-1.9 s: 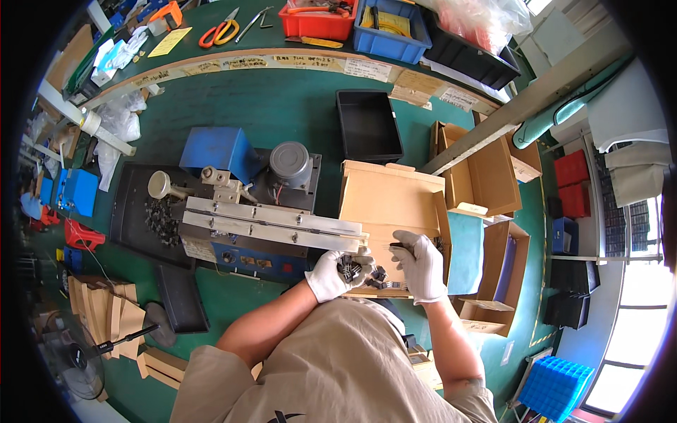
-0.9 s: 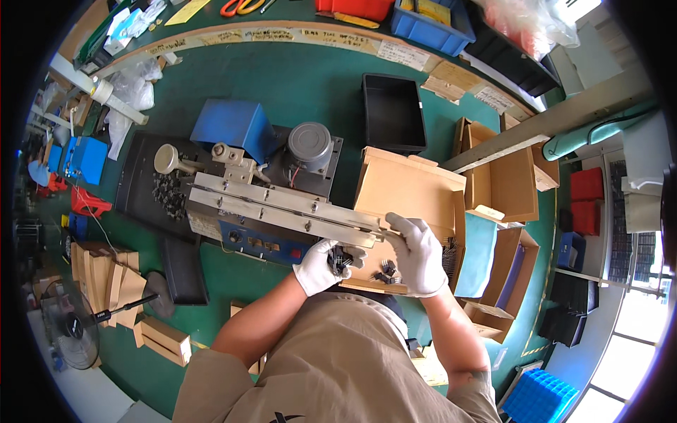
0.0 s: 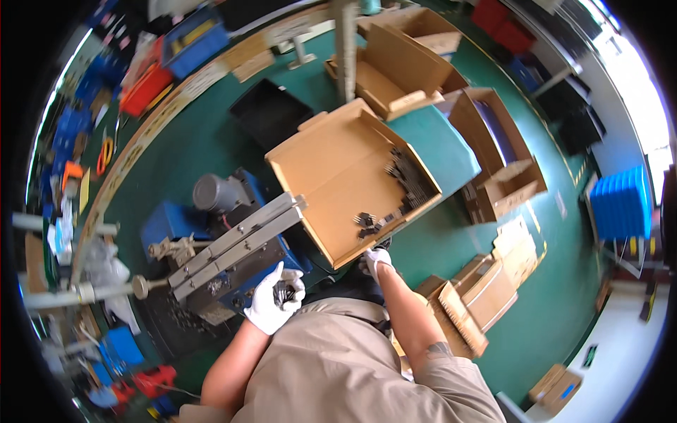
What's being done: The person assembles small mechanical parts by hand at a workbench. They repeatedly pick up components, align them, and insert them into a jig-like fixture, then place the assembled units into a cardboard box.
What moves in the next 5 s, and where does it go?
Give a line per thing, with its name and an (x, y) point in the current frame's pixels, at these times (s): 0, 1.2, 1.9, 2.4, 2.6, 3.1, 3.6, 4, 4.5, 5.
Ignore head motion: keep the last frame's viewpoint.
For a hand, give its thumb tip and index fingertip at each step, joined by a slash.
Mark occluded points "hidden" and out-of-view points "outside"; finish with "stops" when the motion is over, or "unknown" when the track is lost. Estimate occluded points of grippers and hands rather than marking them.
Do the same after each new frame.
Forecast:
bunch of small black components: (284, 293) (296, 295) (343, 256) (345, 242) (345, 243) hidden hidden hidden (352, 246) (351, 242)
small black pinned component: hidden hidden hidden hidden hidden hidden hidden hidden (331, 191) (308, 198)
left hand: (276, 266)/(295, 276) (297, 265)/(314, 279) (330, 231)/(350, 234) (321, 222)/(346, 214) (321, 223)/(340, 212) (329, 210)/(347, 198) (315, 215)/(325, 206) (321, 223)/(338, 216) (334, 224)/(352, 222) (332, 221)/(349, 219)
right hand: (362, 245)/(361, 255) (344, 253)/(340, 238) (321, 203)/(304, 197) (333, 205)/(312, 193) (355, 241)/(333, 233) (364, 236)/(348, 238) (341, 243)/(333, 244) (335, 223)/(331, 222) (340, 188)/(326, 182) (322, 189)/(303, 191)

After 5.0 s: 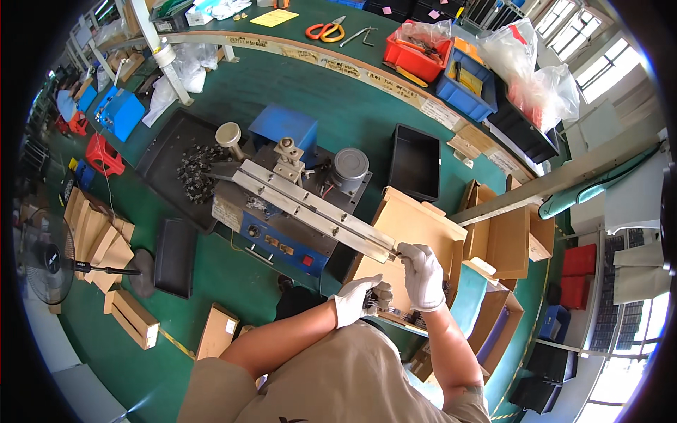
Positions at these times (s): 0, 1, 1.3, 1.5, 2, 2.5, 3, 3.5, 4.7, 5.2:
bunch of small black components: (371, 299) (377, 289) (378, 290) (379, 290) (382, 292) (384, 294) (377, 286) (375, 286) (375, 287) (370, 291)
small black pinned component: hidden hidden hidden hidden (384, 277) (402, 263) (394, 256) (394, 254) hidden hidden
small black pinned component: hidden hidden hidden hidden hidden hidden hidden hidden (411, 267) (400, 254)
left hand: (379, 276)/(388, 287) (383, 266)/(395, 278) (389, 265)/(393, 284) (388, 264)/(392, 282) (385, 264)/(390, 277) (387, 262)/(392, 277) (379, 267)/(388, 271) (379, 270)/(393, 272) (374, 264)/(389, 275) (368, 266)/(386, 279)
right hand: (407, 259)/(402, 249) (393, 287)/(394, 279) (388, 286)/(392, 282) (385, 286)/(389, 285) (386, 286)/(386, 283) (406, 264)/(406, 258) (402, 262)/(400, 253) (401, 262)/(401, 249) (413, 270)/(406, 260) (405, 261)/(402, 242)

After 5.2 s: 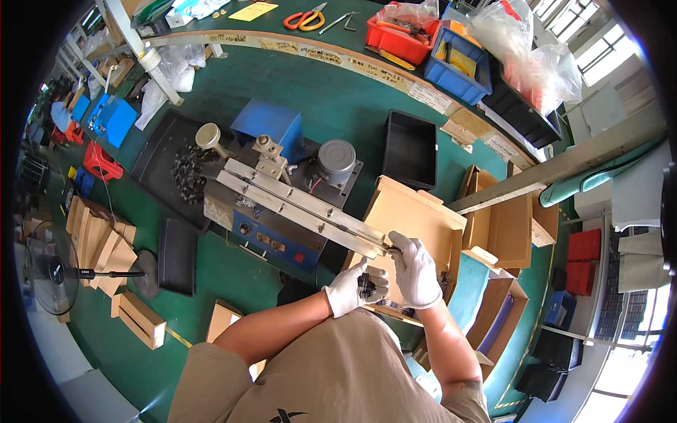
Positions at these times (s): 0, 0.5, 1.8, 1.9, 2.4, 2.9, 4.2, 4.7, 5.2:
small black pinned component: hidden hidden hidden hidden hidden hidden (394, 250) (379, 246) hidden
right hand: (398, 256)/(394, 236) (368, 288)/(371, 273) (377, 279)/(383, 269) (380, 279)/(385, 269) (383, 282)/(384, 272) (391, 255)/(390, 247) (399, 256)/(400, 247) (390, 265)/(393, 250) (385, 283)/(382, 275)

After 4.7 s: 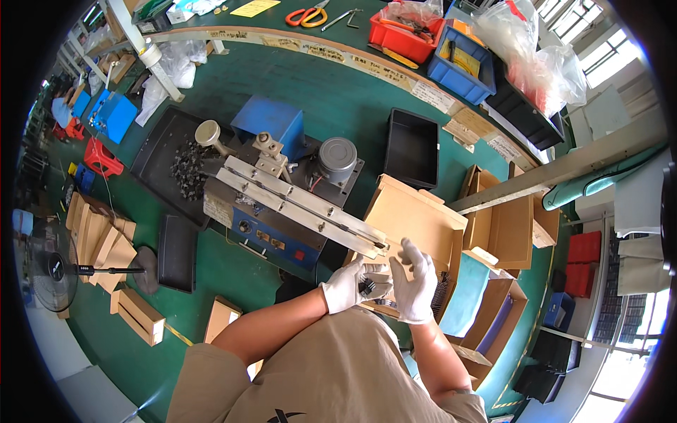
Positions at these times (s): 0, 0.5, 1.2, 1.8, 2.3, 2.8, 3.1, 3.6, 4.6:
small black pinned component: hidden hidden (397, 252) (379, 246) hidden hidden hidden hidden hidden
small black pinned component: hidden hidden hidden hidden hidden (396, 251) (388, 248) (383, 245) hidden
right hand: (390, 265)/(393, 250) (384, 282)/(382, 275) (406, 258)/(397, 246) (392, 255)/(385, 238) (382, 285)/(378, 277) (407, 258)/(397, 242) (407, 259)/(395, 248) (388, 254)/(383, 236) (395, 253)/(394, 245)

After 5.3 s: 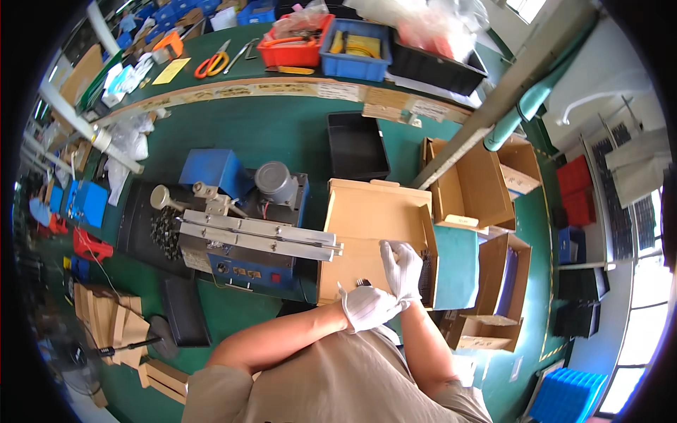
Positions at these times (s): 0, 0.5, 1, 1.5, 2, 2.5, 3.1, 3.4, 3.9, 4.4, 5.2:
bunch of small black components: hidden (377, 285) (377, 285) (377, 285) (377, 285) (377, 285) (377, 285) (377, 285) (372, 276) (366, 245) (338, 284)
left hand: (406, 308)/(389, 308) (349, 284)/(351, 271) (354, 292)/(373, 275) (366, 294)/(382, 286) (378, 296)/(387, 291) (377, 294)/(377, 284) (379, 281)/(375, 271) (378, 281)/(374, 271) (373, 268)/(371, 264) (365, 245)/(386, 247) (349, 273)/(368, 285)
right hand: (383, 248)/(393, 231) (397, 283)/(396, 269) (393, 291)/(391, 279) (413, 302)/(403, 277) (412, 302)/(411, 299) (411, 303)/(410, 304) (411, 304)/(408, 303) (408, 300)/(403, 299) (398, 287)/(391, 279) (379, 278)/(381, 248) (347, 285)/(357, 277)

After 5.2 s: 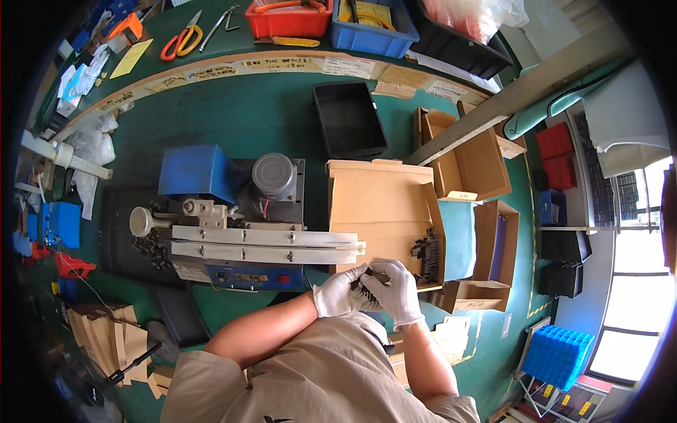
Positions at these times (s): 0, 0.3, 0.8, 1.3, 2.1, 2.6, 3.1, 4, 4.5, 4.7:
bunch of small black components: (366, 288) (354, 292) (349, 282) (348, 282) (359, 283) (356, 282) stops
small black pinned component: hidden hidden hidden hidden (392, 249) (365, 244) hidden hidden hidden hidden
left hand: (361, 264)/(382, 274) (351, 265)/(374, 280) (342, 257)/(361, 272) (346, 257)/(365, 267) (356, 261)/(372, 272) (351, 257)/(367, 269) (348, 256)/(370, 269) (343, 253)/(365, 265) (349, 253)/(370, 263) (355, 257)/(372, 266)
right hand: (365, 279)/(372, 269) (361, 281)/(365, 276) (371, 245)/(373, 240) (360, 276)/(366, 259) (391, 258)/(388, 245) (372, 248)/(363, 234) (352, 281)/(359, 264) (367, 248)/(365, 240) (355, 279)/(359, 261) (361, 280)/(360, 265)

